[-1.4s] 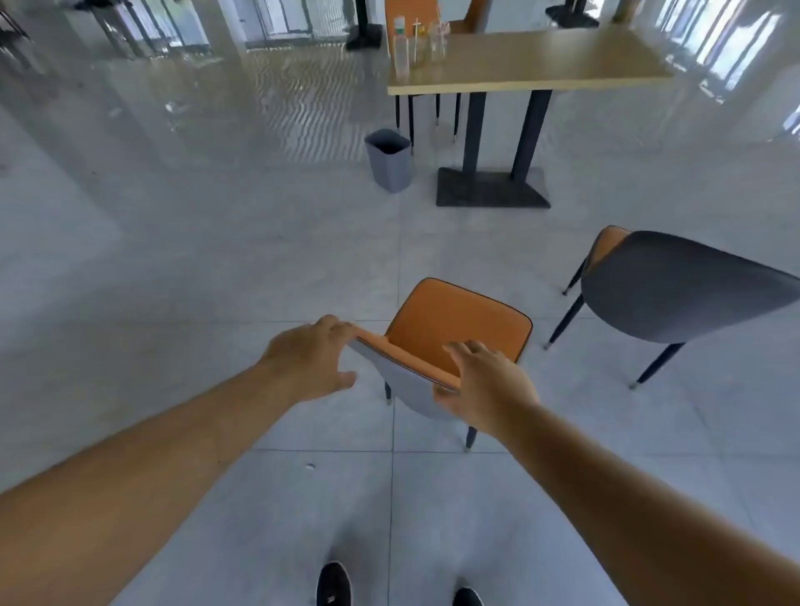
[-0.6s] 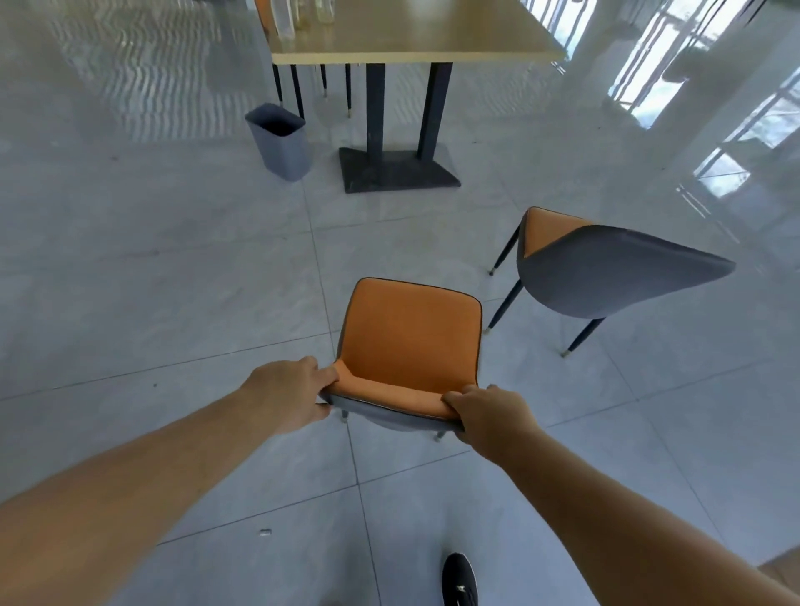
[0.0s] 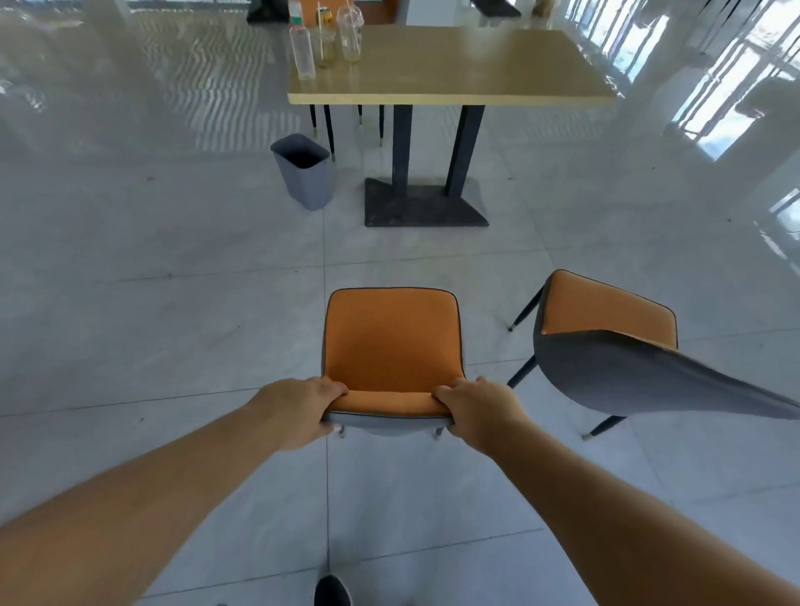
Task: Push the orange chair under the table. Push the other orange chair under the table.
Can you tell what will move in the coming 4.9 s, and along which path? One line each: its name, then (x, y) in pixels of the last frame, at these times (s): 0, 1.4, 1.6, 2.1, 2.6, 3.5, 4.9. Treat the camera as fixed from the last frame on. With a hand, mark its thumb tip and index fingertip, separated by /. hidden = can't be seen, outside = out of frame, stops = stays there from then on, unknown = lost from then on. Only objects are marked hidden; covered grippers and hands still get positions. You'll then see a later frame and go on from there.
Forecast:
orange chair with grey back: (391, 357) (390, 189) (390, 184) (388, 191) stops
orange chair with grey back: (621, 352) (621, 352) (621, 352) (621, 352) (621, 352) (618, 315) (520, 166)
left hand: (339, 418)/(348, 391) (368, 162)/(369, 156) (368, 151)/(365, 142) (394, 148)/(382, 130) (557, 230)/(561, 204) (657, 325)/(655, 320) (540, 132)/(531, 132)
right hand: (443, 411)/(440, 400) (431, 156)/(431, 154) (430, 149)/(431, 146) (443, 152)/(455, 127) (612, 255)/(642, 228) (721, 351)/(705, 331) (587, 144)/(577, 141)

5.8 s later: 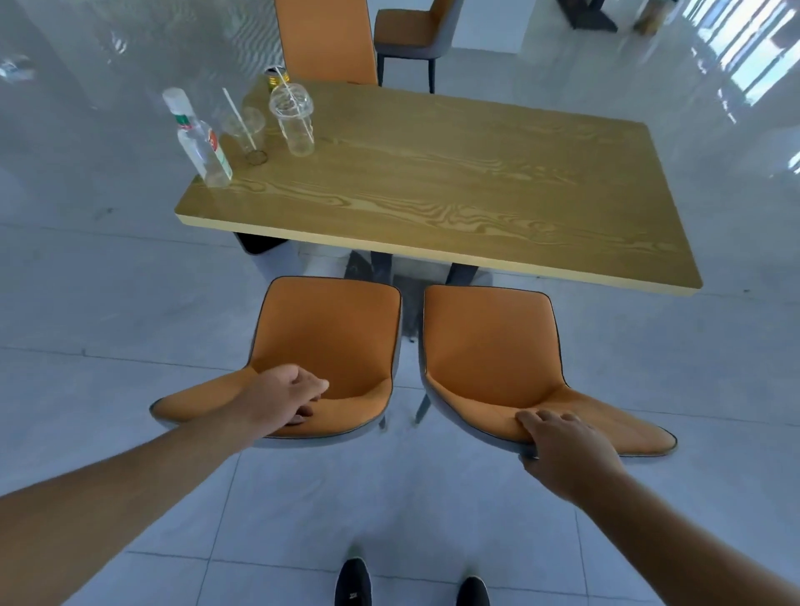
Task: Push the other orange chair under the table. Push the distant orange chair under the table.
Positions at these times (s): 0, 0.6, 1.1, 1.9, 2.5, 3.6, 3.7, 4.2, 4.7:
orange chair with grey back: (502, 371) (500, 371) (484, 383) hidden hidden hidden hidden hidden hidden
left hand: (325, 371)/(318, 385) (325, 435)/(338, 410) (366, 443)/(353, 417) unknown
right hand: (517, 445)/(515, 415) (516, 448)/(510, 436) (458, 461)/(473, 444) unknown

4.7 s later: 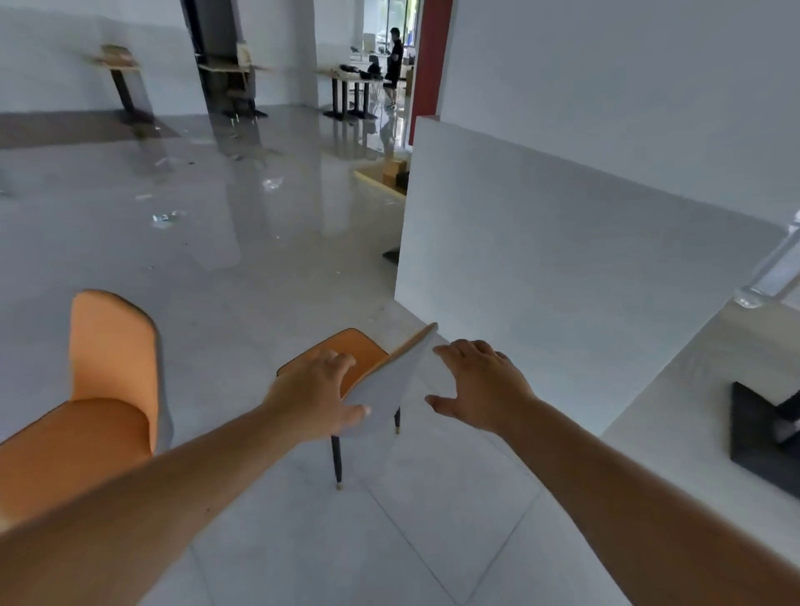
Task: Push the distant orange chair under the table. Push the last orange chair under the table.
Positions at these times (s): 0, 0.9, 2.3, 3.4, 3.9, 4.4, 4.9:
orange chair with grey back: (362, 375) (362, 375) (250, 556) outside outside outside outside
left hand: (371, 406)/(351, 357) (395, 337)/(370, 325) (339, 552)/(334, 557) outside outside (21, 478)/outside (135, 309)/(100, 331)
right hand: (425, 397)/(438, 344) (414, 324)/(403, 310) (344, 463)/(325, 470) outside outside outside (106, 301)/(80, 289)

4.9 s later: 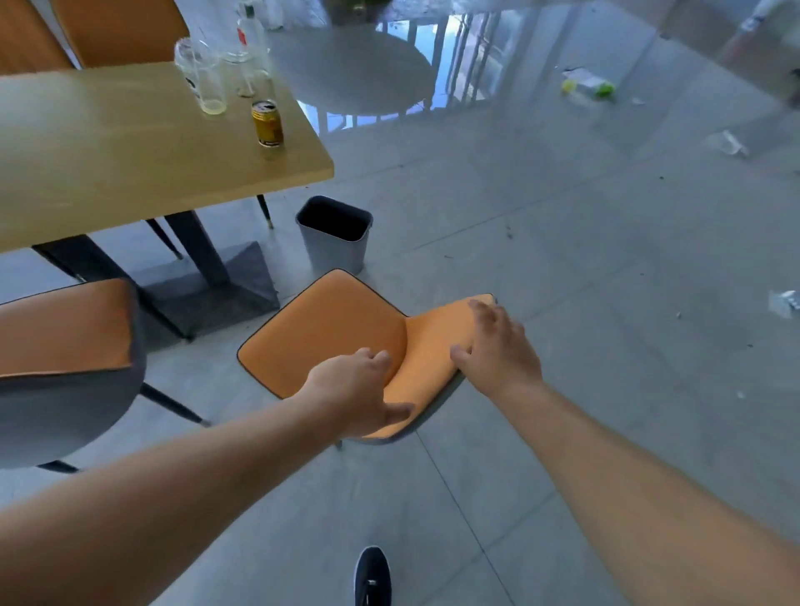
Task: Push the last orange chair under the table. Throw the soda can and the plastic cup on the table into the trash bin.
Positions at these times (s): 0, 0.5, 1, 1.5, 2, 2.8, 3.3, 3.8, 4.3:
orange chair with grey back: (65, 365) (65, 365) (65, 365) (65, 365) (49, 374) (7, 371) (11, 351) stops
orange chair with grey back: (369, 347) (345, 329) (236, 306) (212, 288) (203, 301) (195, 312) (235, 222) stops
left hand: (417, 406)/(386, 360) (375, 388)/(374, 357) (183, 344)/(207, 318) (130, 320)/(152, 293) outside outside outside unknown
right hand: (455, 348)/(477, 306) (402, 332)/(415, 300) (209, 312)/(259, 286) (166, 299)/(224, 264) (142, 330)/(153, 320) (80, 378)/(106, 352) (21, 48)/outside outside outside

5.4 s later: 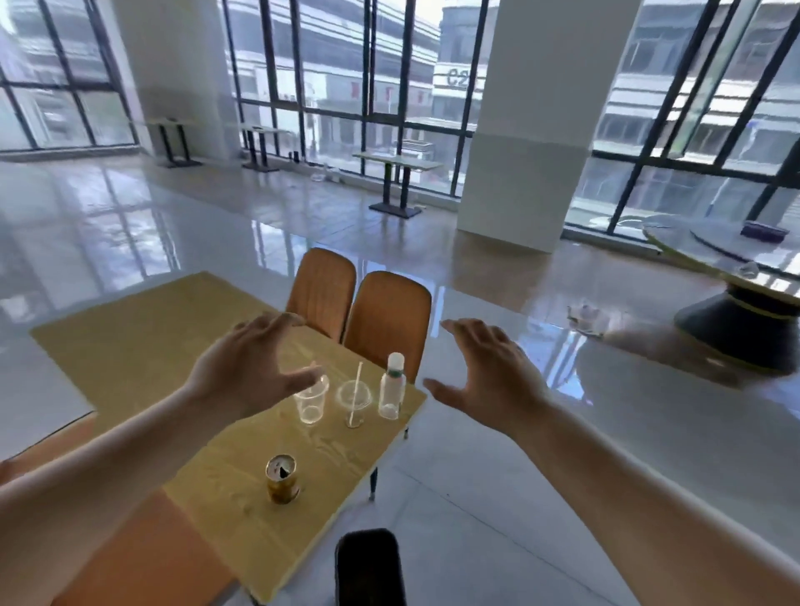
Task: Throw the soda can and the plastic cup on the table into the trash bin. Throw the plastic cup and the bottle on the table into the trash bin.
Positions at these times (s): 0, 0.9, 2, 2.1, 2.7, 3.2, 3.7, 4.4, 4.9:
gold soda can: (282, 479) (282, 479) (332, 511) (340, 521) (362, 557) hidden hidden hidden hidden
clear plastic cup with domed lid: (310, 397) (310, 397) (364, 455) (372, 465) (379, 510) (404, 520) hidden hidden hidden
clear plastic cup with flat lid and straw: (354, 402) (354, 402) (354, 402) (354, 402) (354, 402) (354, 402) (354, 402) (360, 419) (368, 506)
clear plastic bottle with white cap: (392, 389) (392, 389) (392, 389) (392, 389) (392, 389) (392, 389) (392, 389) (392, 396) (390, 460)
left hand: (327, 375)/(302, 322) (296, 416)/(245, 411) (357, 510)/(326, 495) (366, 520)/(335, 504) (381, 564)/(355, 543) (396, 492)/(368, 485) (385, 394)/(340, 370) (379, 431)/(340, 403) (389, 521)/(343, 490)
right hand: (422, 380)/(447, 324) (305, 390)/(312, 364) (369, 476)/(351, 430) (379, 488)/(359, 442) (382, 531)/(367, 490) (399, 490)/(393, 475) (396, 382)/(398, 348) (387, 401)/(385, 383) (387, 472)/(383, 446)

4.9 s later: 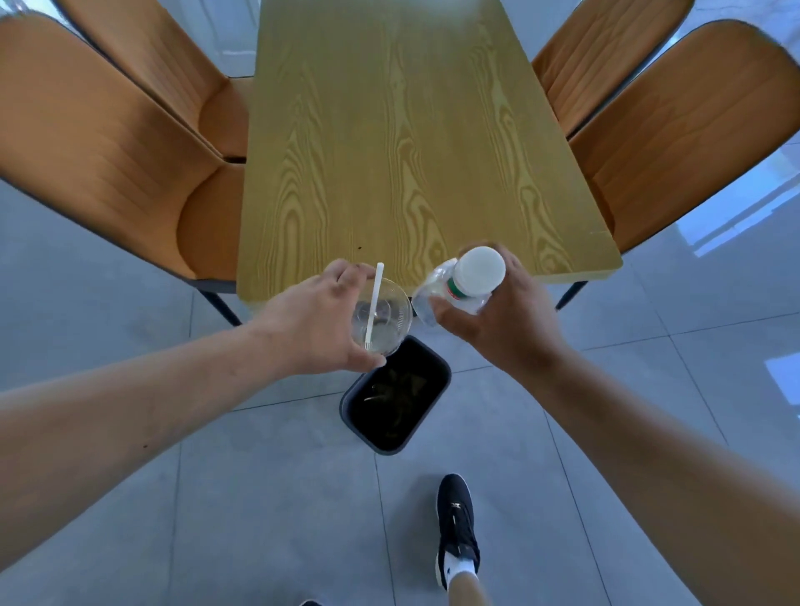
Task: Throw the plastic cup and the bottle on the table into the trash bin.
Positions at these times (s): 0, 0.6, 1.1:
clear plastic cup with flat lid and straw: (380, 317) (360, 386) (386, 416)
clear plastic bottle with white cap: (455, 287) (426, 368) (399, 393)
left hand: (389, 358)/(370, 272) (367, 423)/(350, 357) (403, 396)/(388, 354)
right hand: (434, 298)/(465, 263) (409, 377)/(431, 349) (426, 369)/(444, 329)

